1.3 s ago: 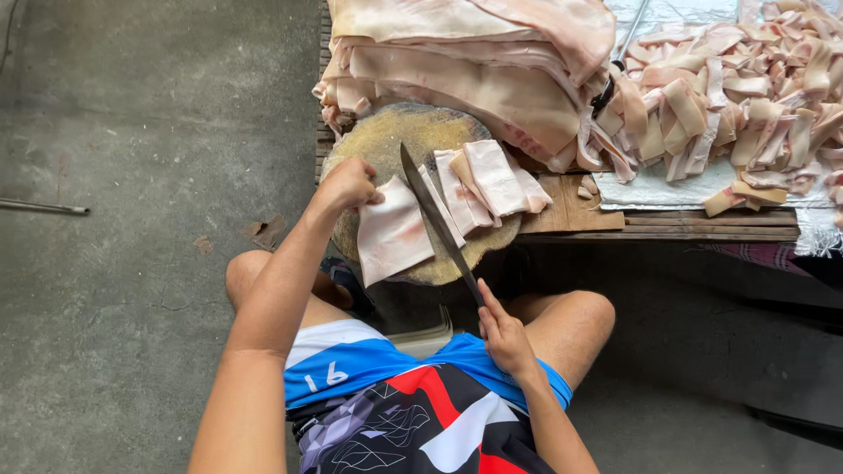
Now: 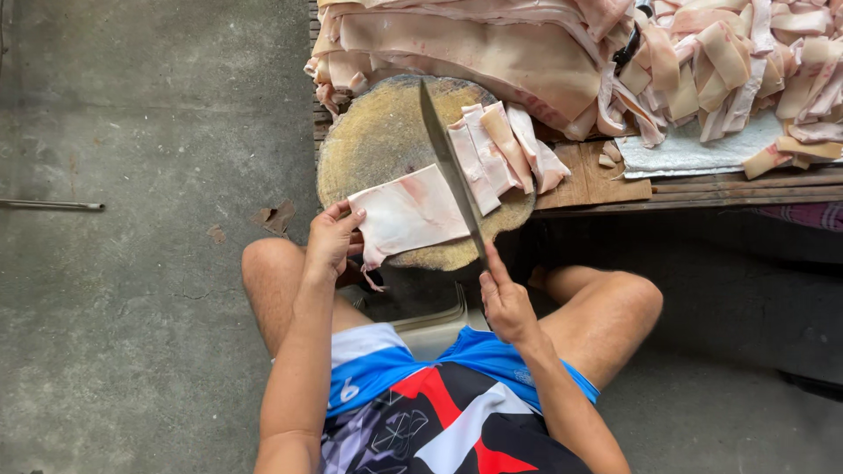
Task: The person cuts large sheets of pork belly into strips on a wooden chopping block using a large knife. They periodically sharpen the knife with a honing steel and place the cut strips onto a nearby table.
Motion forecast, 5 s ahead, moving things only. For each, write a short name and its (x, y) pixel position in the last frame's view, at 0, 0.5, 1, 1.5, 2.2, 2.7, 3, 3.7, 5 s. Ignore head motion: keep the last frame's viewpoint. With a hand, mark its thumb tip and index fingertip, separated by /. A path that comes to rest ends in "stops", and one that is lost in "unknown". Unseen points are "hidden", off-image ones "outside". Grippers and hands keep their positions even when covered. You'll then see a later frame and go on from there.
large knife: (456, 182) (421, 163) (435, 206) (425, 147) (423, 204) (437, 191) (398, 202) (403, 210) (402, 194)
flat piece of pork belly: (408, 215) (398, 213) (396, 226) (395, 213) (396, 216) (390, 193) (377, 204) (383, 206) (392, 198)
left hand: (363, 212)/(363, 205) (353, 217)/(350, 201) (352, 222)/(349, 208) (354, 217)/(352, 205) (392, 200)/(392, 199) (374, 218)/(377, 218) (361, 225)/(364, 224) (371, 229)/(373, 229) (354, 220)/(349, 207)
right hand: (483, 279)/(489, 241) (469, 294)/(470, 252) (469, 286)/(470, 251) (453, 309)/(457, 282) (457, 305)/(460, 270) (468, 297)/(473, 263) (444, 308)/(442, 275) (441, 303)/(438, 275) (451, 308)/(451, 270)

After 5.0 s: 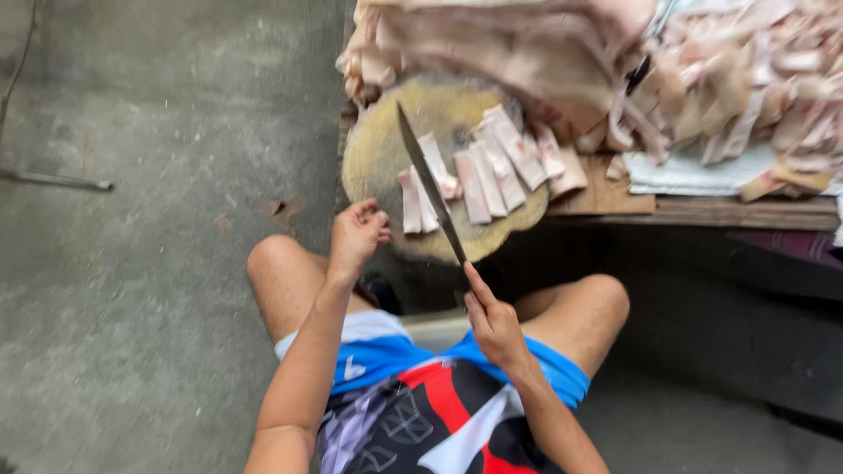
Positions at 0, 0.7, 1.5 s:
large knife: (433, 194) (589, 212) (577, 215)
bunch of pork strips: (495, 169) (512, 177) (513, 185)
left hand: (382, 216)/(378, 205) (459, 225)/(525, 166) (478, 200)/(522, 189)
right hand: (469, 303)/(472, 268) (557, 300)/(579, 275) (556, 285)/(573, 262)

